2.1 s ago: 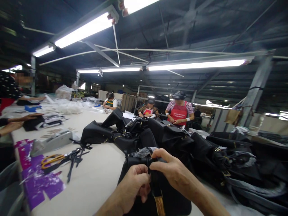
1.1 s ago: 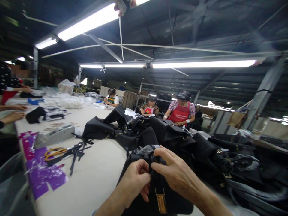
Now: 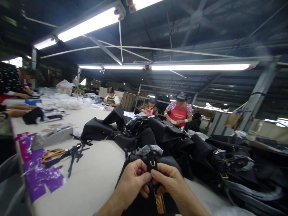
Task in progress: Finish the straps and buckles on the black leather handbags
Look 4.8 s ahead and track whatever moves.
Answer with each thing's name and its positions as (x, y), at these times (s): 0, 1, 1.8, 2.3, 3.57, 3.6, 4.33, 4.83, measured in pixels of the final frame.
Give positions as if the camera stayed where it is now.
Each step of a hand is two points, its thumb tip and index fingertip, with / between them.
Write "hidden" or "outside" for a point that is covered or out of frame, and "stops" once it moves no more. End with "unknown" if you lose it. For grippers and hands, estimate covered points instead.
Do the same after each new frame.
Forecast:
black leather handbag with gold clasp: (152, 185) (152, 187) (150, 188) (148, 188) (149, 185) (148, 185) (146, 179) (146, 176)
left hand: (155, 173)/(148, 174) (151, 180)/(150, 180) (154, 176)/(149, 177) (155, 175)/(152, 179) (149, 174)/(149, 175) (149, 175)/(149, 175) (147, 173)/(146, 178) (146, 177)/(147, 179)
right hand: (148, 171)/(150, 179) (152, 173)/(156, 176) (151, 172)/(157, 178) (152, 170)/(157, 179) (159, 183)/(152, 180) (161, 183)/(153, 180) (159, 178)/(153, 175) (155, 170)/(149, 172)

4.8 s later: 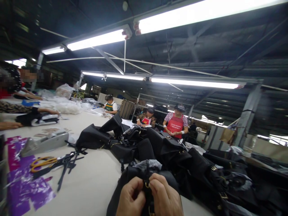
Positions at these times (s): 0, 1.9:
black leather handbag with gold clasp: (145, 192) (159, 192)
left hand: (145, 193)/(145, 195) (143, 206)/(141, 205)
right hand: (154, 186)/(148, 188) (154, 156)/(151, 164)

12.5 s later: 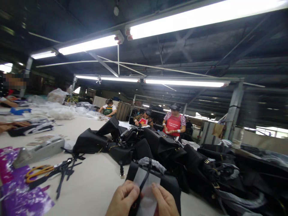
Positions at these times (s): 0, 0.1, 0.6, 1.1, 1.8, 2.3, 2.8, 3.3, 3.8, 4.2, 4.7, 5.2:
white tissue paper strip: (146, 191) (145, 192) (146, 188) (148, 185) (147, 183) (148, 184) (149, 187) (152, 189) (148, 199) stops
left hand: (141, 188)/(141, 203) (141, 189)/(139, 203) (145, 194)/(144, 199) (145, 194)/(141, 198) (149, 190)/(146, 184) (148, 189)/(145, 187) (145, 191)/(146, 184) (143, 195)/(148, 180) (127, 194)/(134, 188) (151, 194)/(147, 203) (151, 194)/(146, 205) (149, 188)/(144, 197)

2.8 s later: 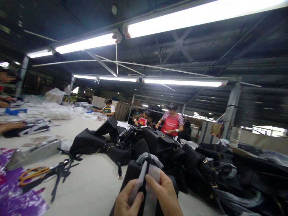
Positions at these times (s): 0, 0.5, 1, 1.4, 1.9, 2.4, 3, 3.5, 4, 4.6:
black leather handbag with gold clasp: (148, 190) (147, 191) (148, 198) (147, 197) (147, 197) (146, 198) (146, 199) (144, 204) (145, 204) (145, 201)
white tissue paper strip: (147, 188) (149, 190) (145, 200) (146, 199) (147, 199) (146, 200) (145, 203) (144, 204) (147, 205) (144, 200)
left hand: (142, 192)/(143, 185) (140, 196)/(145, 181) (123, 197)/(131, 190) (148, 196)/(144, 205) (148, 196)/(143, 207) (146, 190)/(141, 199) (149, 190)/(146, 202) (148, 202)/(147, 198) (142, 198)/(142, 205) (151, 214)/(147, 213)
right hand: (146, 175)/(146, 173) (148, 170)/(149, 182) (146, 173)/(149, 183) (146, 174)/(150, 184) (148, 176)/(149, 185) (148, 177)/(147, 181) (147, 188)/(141, 192) (147, 183)/(143, 193) (148, 184)/(146, 196) (147, 183)/(143, 192)

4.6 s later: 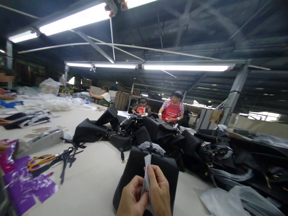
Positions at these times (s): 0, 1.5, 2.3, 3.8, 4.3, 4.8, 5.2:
black leather handbag with gold clasp: (148, 181) (149, 185) (149, 177) (147, 175) (146, 176) (145, 178) (143, 175)
white tissue paper strip: (147, 180) (142, 185) (142, 181) (141, 178) (142, 179) (144, 180) (145, 173)
small piece of clear tape: hidden hidden hidden outside hidden (157, 175) (148, 166)
left hand: (154, 192)/(149, 191) (146, 162)/(143, 158) (150, 164)/(147, 171) (146, 168)/(143, 161) unknown
right hand: (149, 166)/(145, 173) (147, 168)/(144, 167) (148, 163)/(149, 171) outside unknown

